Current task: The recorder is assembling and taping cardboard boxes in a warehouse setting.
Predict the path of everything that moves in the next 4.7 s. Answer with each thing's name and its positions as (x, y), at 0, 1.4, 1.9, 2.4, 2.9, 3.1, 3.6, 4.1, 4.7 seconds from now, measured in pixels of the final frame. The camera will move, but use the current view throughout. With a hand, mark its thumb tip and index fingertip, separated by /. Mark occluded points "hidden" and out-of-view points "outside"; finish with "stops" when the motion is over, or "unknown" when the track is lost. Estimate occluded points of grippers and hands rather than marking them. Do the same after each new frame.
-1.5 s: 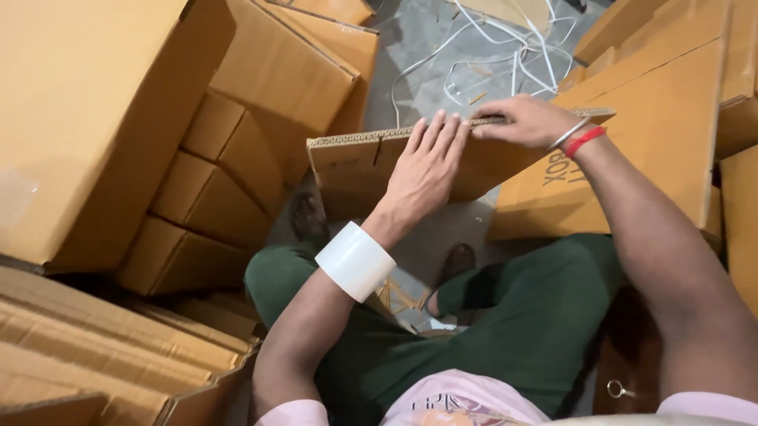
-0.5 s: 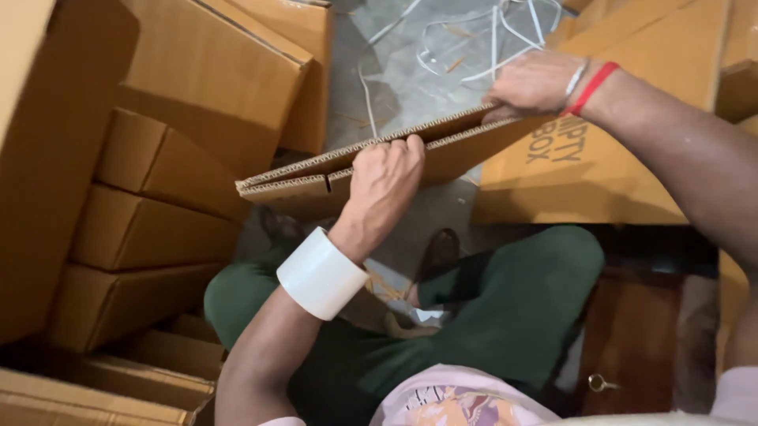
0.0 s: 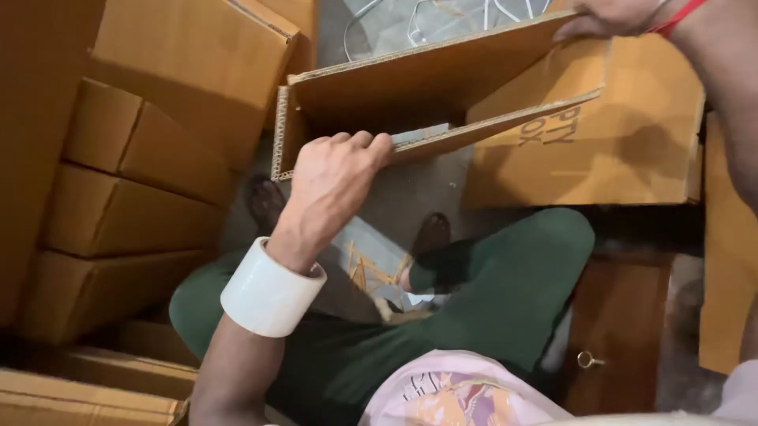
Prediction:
narrow brown cardboard box: (432, 101) (450, 113) (449, 123) (437, 130) (428, 132) (426, 134) (422, 130) (420, 130) (393, 115)
roll of clear packing tape: (271, 289) (355, 314) (263, 279) (284, 215) (281, 231) (278, 231) (282, 231) (293, 216) (398, 156)
left hand: (373, 157)/(376, 152) (339, 161)/(277, 153) (349, 154)/(337, 136) (396, 154)/(341, 107) (397, 153)/(333, 102) (396, 155)/(331, 101) (396, 151)/(327, 99) (417, 124)/(384, 106) (514, 45)/(503, 53)

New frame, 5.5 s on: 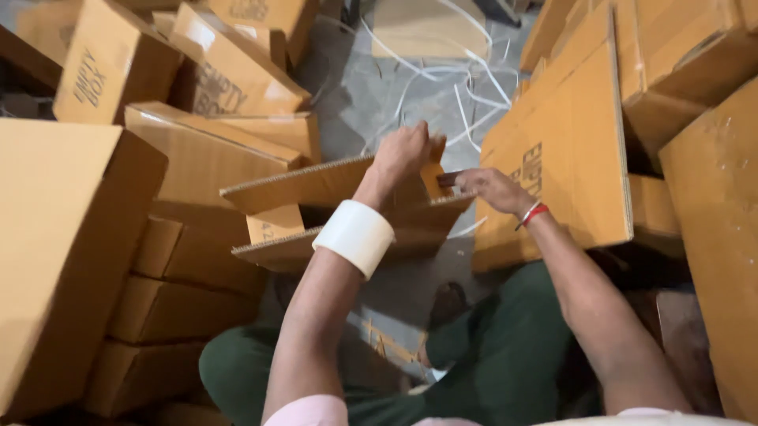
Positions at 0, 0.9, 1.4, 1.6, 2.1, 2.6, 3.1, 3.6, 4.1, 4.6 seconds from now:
narrow brown cardboard box: (343, 204) (355, 216) (347, 214) (351, 218) (348, 213) (346, 211) (343, 212) (344, 212) (342, 219) (349, 219)
roll of clear packing tape: (354, 238) (242, 328) (245, 280) (252, 281) (250, 300) (277, 321) (240, 257) (245, 267) (262, 318) (287, 323)
left hand: (440, 138)/(422, 138) (345, 244)/(320, 231) (341, 216)/(309, 210) (344, 222)/(326, 215) (337, 217)/(337, 198) (357, 227)/(335, 194) (322, 186)/(312, 172) (325, 189)/(326, 187) (342, 222)/(331, 204) (373, 237)/(335, 188)
right hand: (460, 180)/(443, 178) (447, 183)/(430, 179) (443, 162)/(444, 161) (439, 155)/(445, 158) (420, 178)/(416, 165) (387, 220)/(384, 182) (388, 243)/(354, 204) (376, 238)/(344, 205) (377, 240)/(375, 236) (443, 134)/(456, 156)

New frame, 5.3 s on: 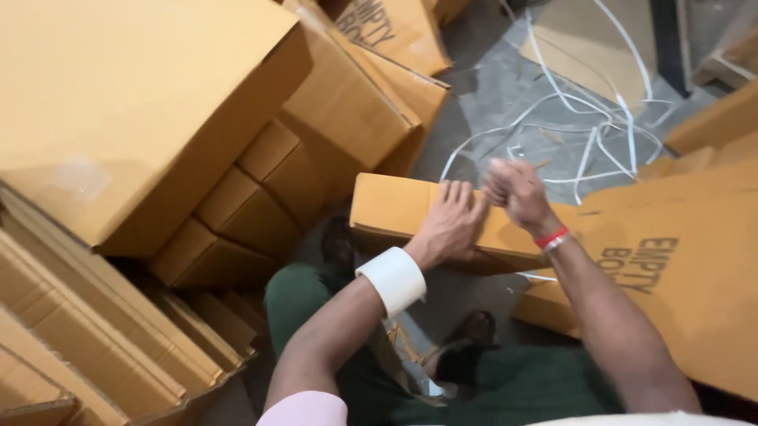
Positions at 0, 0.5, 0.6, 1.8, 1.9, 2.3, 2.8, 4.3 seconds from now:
narrow brown cardboard box: (456, 222) (457, 223) (454, 216) (451, 236) (451, 232) (458, 235) (441, 236) (441, 236)
roll of clear packing tape: (392, 280) (404, 286) (403, 284) (389, 290) (390, 290) (443, 199) (520, 195) (529, 212)
left hand: (479, 257)/(482, 190) (489, 246)/(490, 209) (485, 247)/(492, 212) (488, 266)/(491, 199) (491, 266)/(492, 199) (538, 156)/(527, 150) (535, 206)/(547, 195) (530, 177)/(524, 177)
right hand: (500, 161)/(515, 187) (326, 153)/(350, 173) (336, 133)/(357, 160) (585, 199)/(570, 218) (577, 208)/(558, 213) (506, 230)/(533, 199) (508, 223)/(554, 201) (527, 221)/(551, 200)

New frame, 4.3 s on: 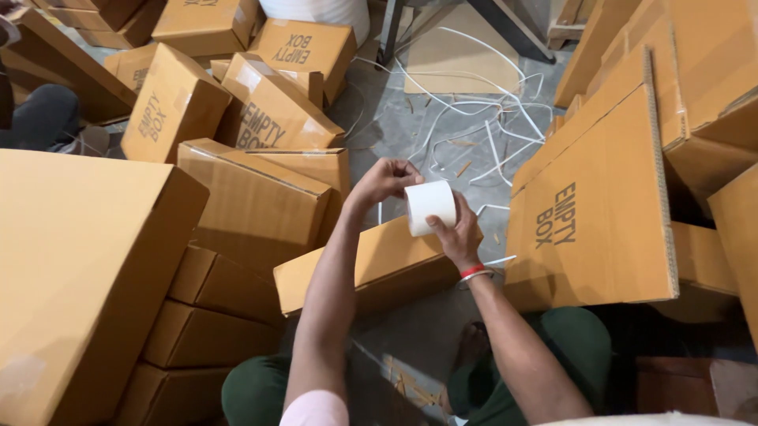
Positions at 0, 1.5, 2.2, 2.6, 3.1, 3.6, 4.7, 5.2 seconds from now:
roll of clear packing tape: (431, 207) (468, 276) (464, 279) (465, 277) (462, 277) (463, 288) (450, 315) (458, 256)
left hand: (419, 178)/(418, 180) (427, 204)/(410, 197) (424, 212)/(410, 212) (447, 198)/(447, 204) (455, 198)/(437, 211) (476, 271)/(472, 244) (458, 260)/(456, 255) (448, 191)/(428, 194)
right hand: (424, 216)/(439, 189) (465, 275)/(463, 268) (463, 279)/(456, 262) (458, 262)/(459, 264) (458, 265)/(455, 262) (461, 264)/(464, 257) (451, 297)/(451, 297) (467, 259)/(474, 240)

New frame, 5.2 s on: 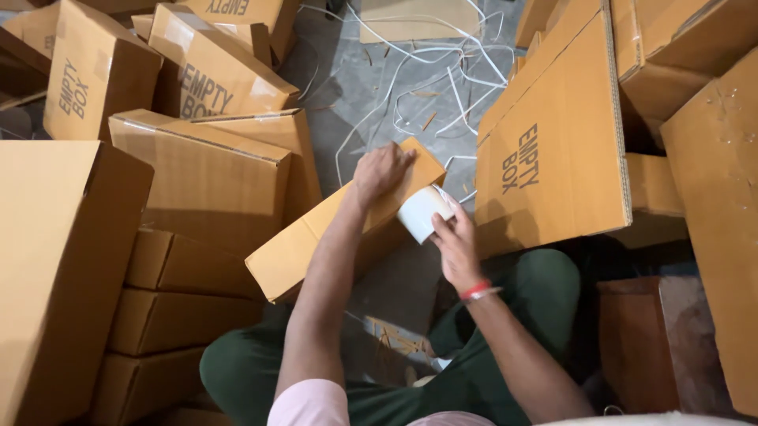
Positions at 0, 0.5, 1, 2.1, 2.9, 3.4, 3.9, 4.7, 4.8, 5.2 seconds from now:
narrow brown cardboard box: (346, 222) (348, 223) (352, 228) (352, 219) (348, 189) (348, 189) (353, 187) (361, 178) stops
roll of clear packing tape: (425, 214) (421, 241) (425, 227) (406, 249) (371, 256) (379, 270) (363, 260) (368, 253) stops
left hand: (411, 149)/(392, 154) (413, 154)/(393, 162) (404, 154)/(404, 172) (347, 275)/(314, 209) (369, 254)/(361, 237) (287, 191)/(282, 196) (304, 195)/(285, 195) (323, 194)/(325, 188) (323, 192)/(332, 194) (326, 191)/(330, 205)
right hand: (434, 216)/(440, 197) (427, 236)/(434, 228) (429, 229)/(439, 211) (414, 242)/(415, 232) (371, 268)/(371, 215) (378, 274)/(372, 237) (359, 258)/(358, 223) (365, 248)/(363, 242) stops

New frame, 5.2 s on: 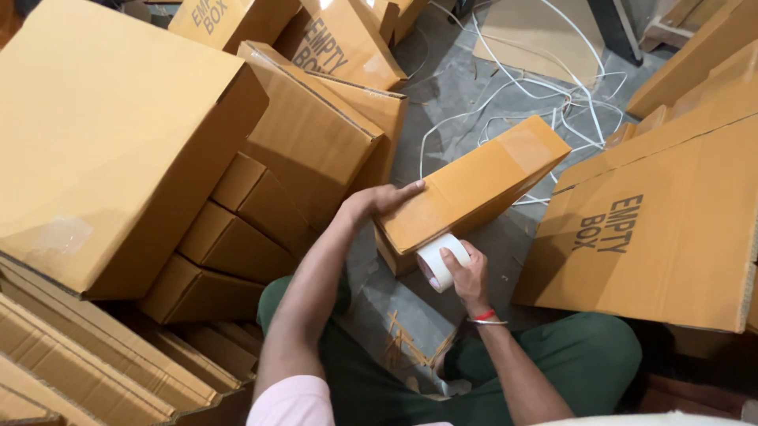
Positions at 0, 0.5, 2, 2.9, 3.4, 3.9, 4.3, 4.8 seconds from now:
narrow brown cardboard box: (469, 192) (466, 185) (463, 184) (475, 192) (472, 193) (470, 199) (474, 188) (444, 231)
roll of clear packing tape: (443, 262) (448, 255) (453, 289) (428, 254) (433, 258) (430, 259) (433, 255) (559, 245)
left hand: (423, 186)/(412, 200) (450, 256)/(440, 210) (440, 250)/(437, 247) (431, 187)/(407, 191) (431, 187)/(406, 191) (425, 183)/(421, 209) (447, 233)/(415, 171) (401, 266)/(407, 186)
right hand: (442, 249)/(441, 247) (446, 242)/(443, 243) (457, 277)/(457, 282) (436, 259)/(443, 240) (445, 263)/(449, 246) (444, 260)/(448, 245) (446, 254)/(450, 238) (543, 268)/(533, 249)

